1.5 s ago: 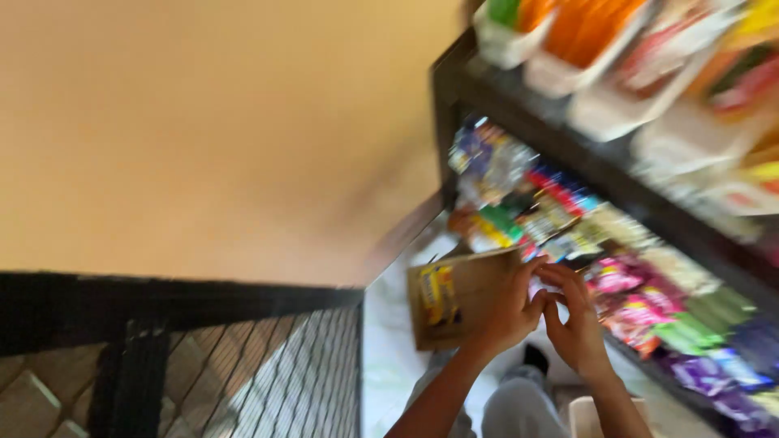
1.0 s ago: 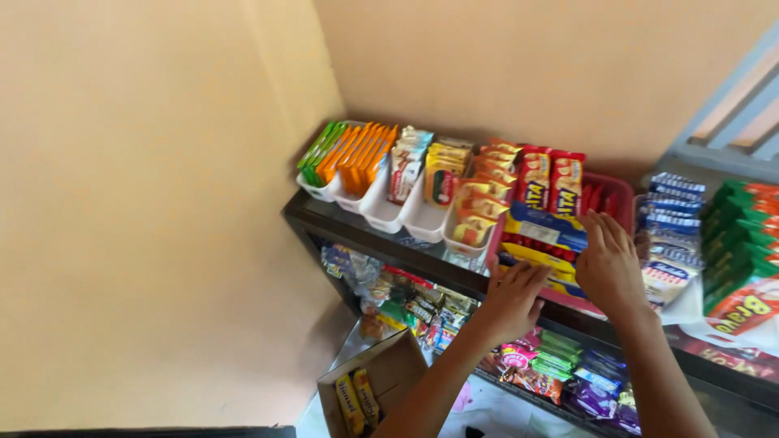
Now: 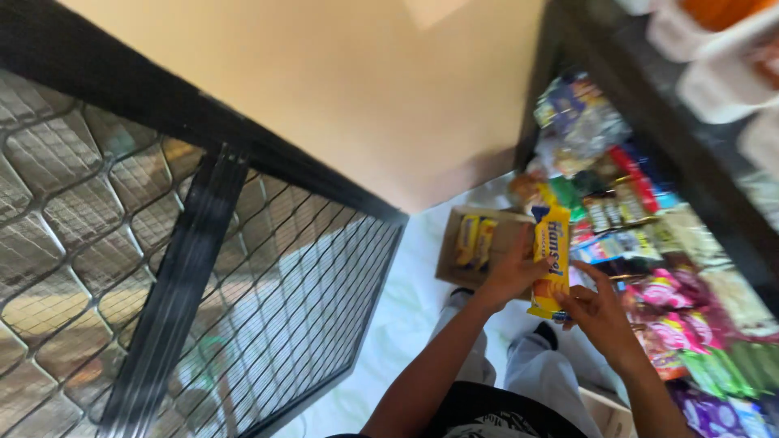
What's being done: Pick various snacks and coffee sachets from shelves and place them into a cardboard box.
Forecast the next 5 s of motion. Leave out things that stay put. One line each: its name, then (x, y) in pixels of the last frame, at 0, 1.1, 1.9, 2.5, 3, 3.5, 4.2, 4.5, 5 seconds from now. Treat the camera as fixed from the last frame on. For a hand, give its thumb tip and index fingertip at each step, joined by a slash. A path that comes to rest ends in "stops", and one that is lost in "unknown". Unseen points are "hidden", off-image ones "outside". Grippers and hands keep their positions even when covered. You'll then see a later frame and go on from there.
yellow Hansel cracker pack: (550, 260) (490, 231) (471, 238) stops
yellow Hansel cracker pack: outside outside outside outside outside (532, 247) (487, 222) (483, 239) (483, 239)
left hand: (551, 263)/(528, 226) (477, 283)/(477, 277) (741, 321)/(770, 274) outside outside (525, 272)/(522, 243) (486, 278)/(486, 271) (478, 277)/(480, 270) (658, 258)/(685, 219)
right hand: (560, 296)/(571, 266) (488, 257)/(485, 247) (742, 329)/(774, 289) outside (767, 402)/outside (548, 286)/(562, 267) (494, 261)/(497, 246) (495, 273)/(491, 265) (662, 269)/(705, 227)

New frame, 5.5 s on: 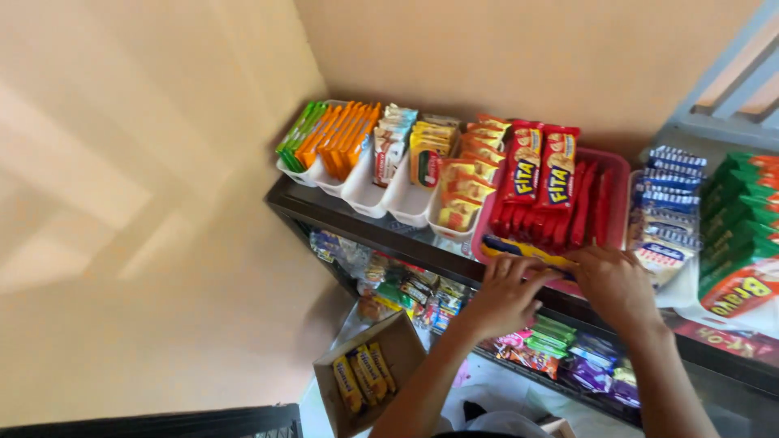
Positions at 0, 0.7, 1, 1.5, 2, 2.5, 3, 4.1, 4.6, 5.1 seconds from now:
yellow Hansel cracker pack: (536, 253) (423, 298) (378, 339) (406, 373) (371, 343) (354, 369) stops
yellow Hansel cracker pack: (544, 270) (544, 270) hidden hidden hidden hidden (529, 281) (411, 326) (419, 367) (395, 338)
left hand: (537, 310)/(559, 273) (439, 304)/(430, 271) (379, 341)/(371, 321) (427, 395)/(416, 385) (410, 387)/(404, 378) (410, 375)/(406, 358) (538, 320)/(536, 280) (425, 331)/(415, 320) (436, 386)/(420, 371) (415, 388)/(397, 377)
right hand: (580, 264)/(577, 260) (458, 329)/(454, 312) (415, 359)/(412, 354) (420, 377)/(426, 383) (409, 397)/(406, 392) (399, 372)/(382, 357) (566, 287)/(558, 265) (441, 361)/(433, 336) (432, 368)/(435, 364) (403, 370)/(400, 357)

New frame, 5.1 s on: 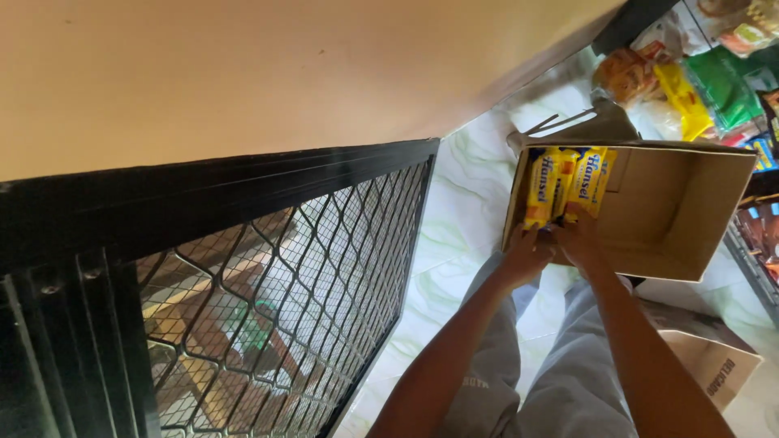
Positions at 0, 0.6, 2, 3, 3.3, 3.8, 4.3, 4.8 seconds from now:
yellow Hansel cracker pack: (587, 185) (583, 200) stops
red Fita cracker pack: hidden hidden hidden (617, 261) (549, 198) (551, 179) (616, 341) (616, 341)
left hand: (552, 255)/(535, 221) (705, 307)/(743, 258) outside (626, 304)/(593, 251) (577, 277)/(553, 242) (553, 261)/(537, 236) outside unknown
right hand: (553, 224)/(561, 205) (722, 296)/(754, 249) unknown

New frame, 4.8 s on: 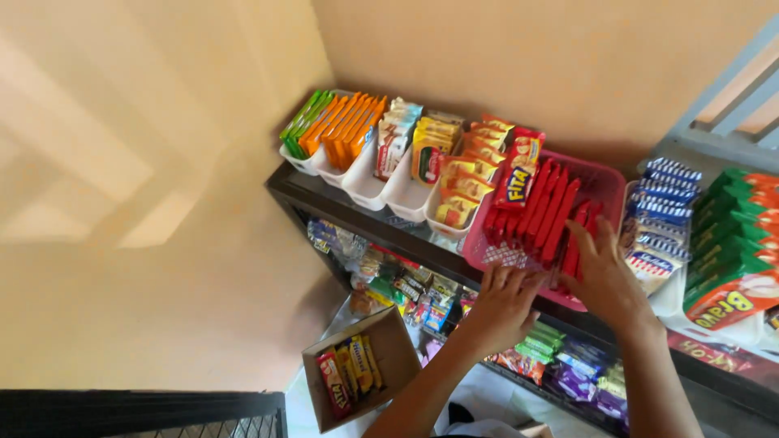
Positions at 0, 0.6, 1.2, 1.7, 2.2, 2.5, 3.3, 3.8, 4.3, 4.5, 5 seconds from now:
red Fita cracker pack: (575, 246) (568, 251) (574, 257) (422, 292) (384, 336) (369, 331) (332, 363) stops
left hand: (536, 318)/(543, 273) (543, 299)/(530, 257) (541, 285)/(533, 253) (431, 300)/(432, 283) (394, 356)/(387, 344) (406, 362)/(397, 351) (398, 319)/(381, 295) (555, 286)/(558, 253) (566, 289)/(549, 263) stops
right hand: (561, 277)/(577, 220) (582, 259)/(602, 243) (592, 298)/(601, 269) (454, 330)/(452, 303) (407, 343)/(412, 342) (391, 344)/(390, 336) (396, 316)/(384, 297) (581, 257)/(590, 220) (590, 270)/(585, 274) (592, 276)/(576, 253) (579, 278)/(569, 244)

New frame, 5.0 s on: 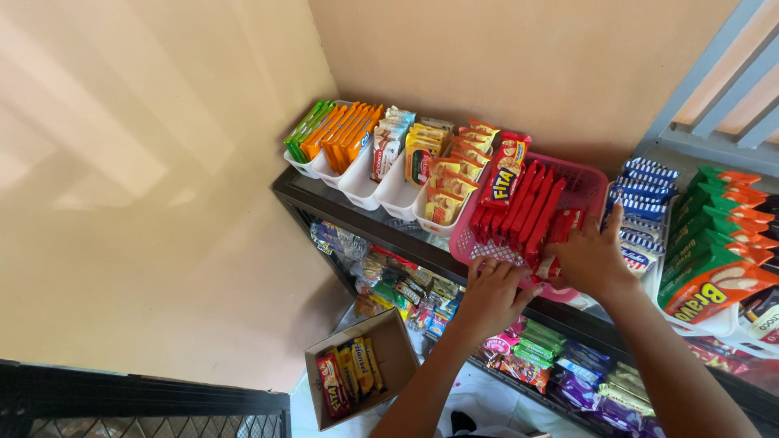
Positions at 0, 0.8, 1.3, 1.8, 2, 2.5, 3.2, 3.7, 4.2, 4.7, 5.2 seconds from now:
red Fita cracker pack: (560, 241) (462, 257) (383, 326) (368, 344) (365, 346) (354, 351) stops
red Fita cracker pack: (505, 170) (505, 170) hidden hidden hidden hidden (523, 168) (515, 176) (449, 261) (392, 319) (376, 337)
left hand: (539, 291)/(527, 270) (417, 230)/(425, 228) (386, 343)/(366, 335) (392, 370)/(390, 366) (388, 372)/(393, 368) (391, 337)/(379, 321) (527, 286)/(538, 257) (515, 275)/(514, 249) (458, 283)/(437, 237) (410, 348)/(396, 330) (413, 373)/(407, 365)
right hand: (557, 284)/(549, 252) (499, 280)/(488, 232) (401, 328)/(395, 311) (386, 354)/(392, 342) (390, 362)/(394, 345) (388, 336)/(381, 318) (515, 215)/(511, 187) (518, 222)/(521, 217) (494, 326)/(501, 310) (426, 337)/(428, 328) (403, 343)/(405, 342)

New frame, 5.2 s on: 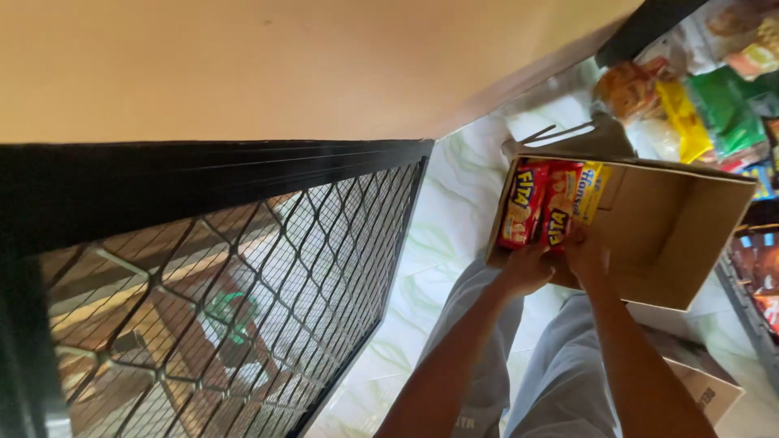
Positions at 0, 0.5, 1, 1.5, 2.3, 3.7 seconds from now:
red Fita cracker pack: (560, 207) (556, 229) (556, 229) (556, 229) (556, 229) hidden
right hand: (569, 225)/(570, 221) (582, 249)/(593, 226) unknown

